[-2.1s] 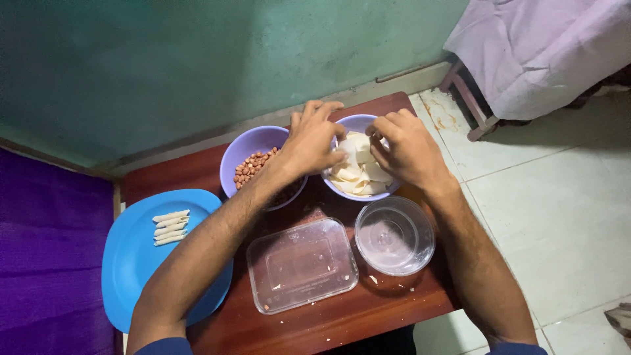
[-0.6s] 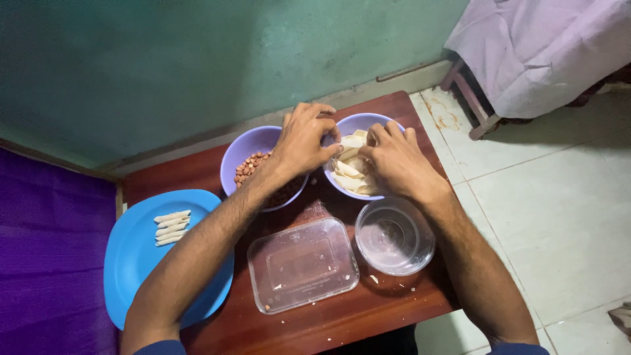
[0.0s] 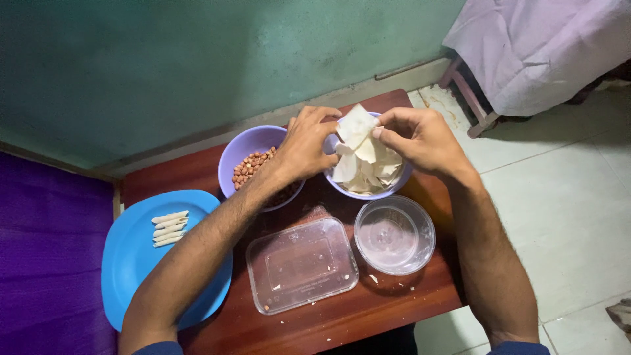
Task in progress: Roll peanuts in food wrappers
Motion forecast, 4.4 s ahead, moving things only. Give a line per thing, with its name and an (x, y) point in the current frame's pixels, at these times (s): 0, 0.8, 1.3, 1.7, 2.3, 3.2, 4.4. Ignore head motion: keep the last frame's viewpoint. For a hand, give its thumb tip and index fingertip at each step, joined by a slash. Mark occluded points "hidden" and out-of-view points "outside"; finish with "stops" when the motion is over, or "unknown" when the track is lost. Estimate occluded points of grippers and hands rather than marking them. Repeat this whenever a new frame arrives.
small pale pastry wrapper: (357, 126) (370, 127) (369, 128) (362, 131) hidden hidden hidden
left hand: (338, 159)/(340, 143) (348, 147)/(349, 138) (361, 172)/(354, 159) (354, 143)/(352, 136) (337, 153)/(328, 151) (345, 183)/(355, 151) (348, 137)/(349, 129)
right hand: (378, 136)/(370, 130) (370, 131)/(372, 119) (376, 127)/(372, 111) (364, 143)/(364, 118) (375, 156)/(385, 159) (383, 128)/(374, 121) (376, 136)/(373, 128)

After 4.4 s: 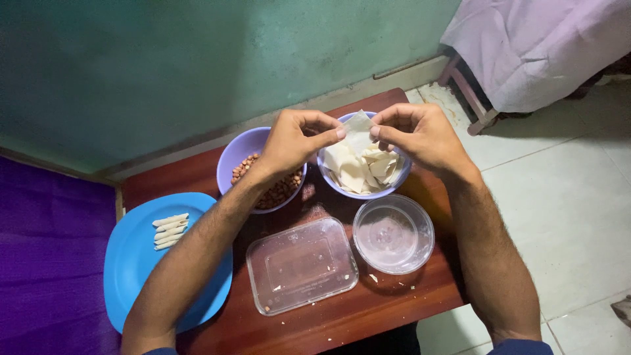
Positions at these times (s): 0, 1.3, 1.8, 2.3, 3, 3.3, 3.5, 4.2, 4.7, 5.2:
square pale pastry wrapper: (358, 131) (351, 135) (344, 133) (344, 137) (342, 138) (337, 142) (331, 147) (321, 170) (320, 175) (288, 207)
left hand: (344, 137)/(345, 128) (349, 142)/(349, 118) (344, 138)/(342, 111) (343, 148)/(341, 107) (330, 153)/(327, 118) (322, 158)/(321, 127) (315, 157)/(317, 144) (316, 172)/(314, 161) (311, 183)/(308, 171) (279, 223)/(282, 209)
right hand: (372, 134)/(369, 126) (371, 125)/(359, 124) (372, 135)/(363, 124) (356, 140)/(352, 135) (356, 135)/(353, 130) (352, 141)/(346, 128) (347, 153)/(340, 143) (331, 179)/(327, 159) (329, 182)/(322, 167) (305, 217)/(292, 205)

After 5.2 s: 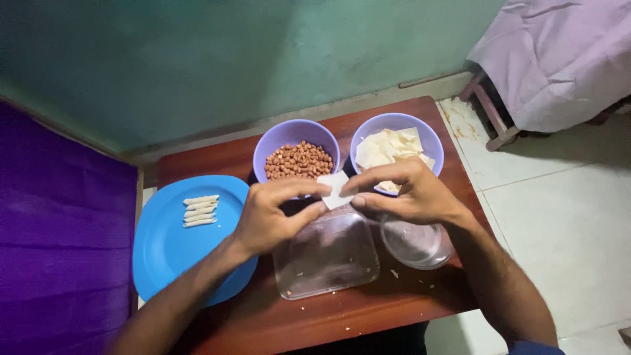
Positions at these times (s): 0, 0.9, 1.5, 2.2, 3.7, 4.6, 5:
square pale pastry wrapper: (335, 190) (318, 253) stops
left hand: (324, 205)/(329, 191) (310, 276)/(300, 275) (320, 288)/(304, 274) (317, 291)/(309, 265) (316, 292)/(308, 270) (313, 277)/(309, 270) (314, 275)/(310, 267)
right hand: (352, 200)/(340, 188) (336, 254)/(324, 245) (323, 190)/(323, 190) (299, 150)/(292, 156) (304, 151)/(316, 155) (335, 259)/(322, 257) (327, 272)/(321, 266)

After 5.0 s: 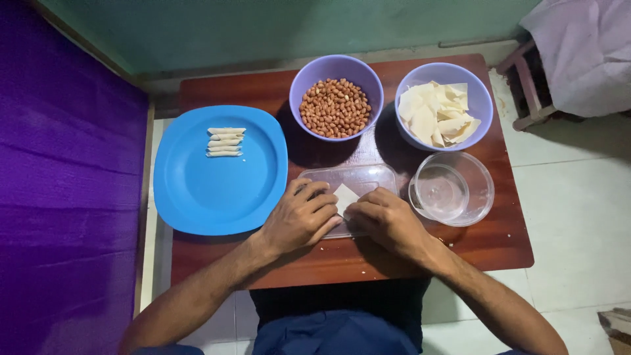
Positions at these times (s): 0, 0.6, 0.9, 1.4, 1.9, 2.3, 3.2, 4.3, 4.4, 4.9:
left hand: (340, 217)/(336, 210) (339, 214)/(338, 211) (342, 216)/(339, 212) (342, 212)/(338, 213) (341, 210)/(338, 212) (341, 210)/(338, 212) (339, 206)/(335, 207) stops

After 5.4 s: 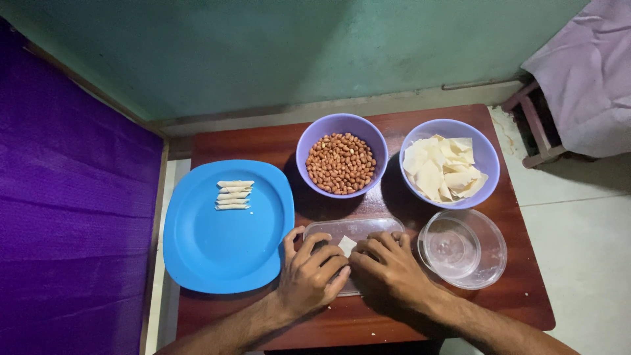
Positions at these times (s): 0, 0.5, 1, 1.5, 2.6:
right hand: (363, 280)/(352, 254) (363, 270)/(351, 258) (361, 278)/(352, 253) (361, 276)/(350, 251) (358, 265)/(351, 250)

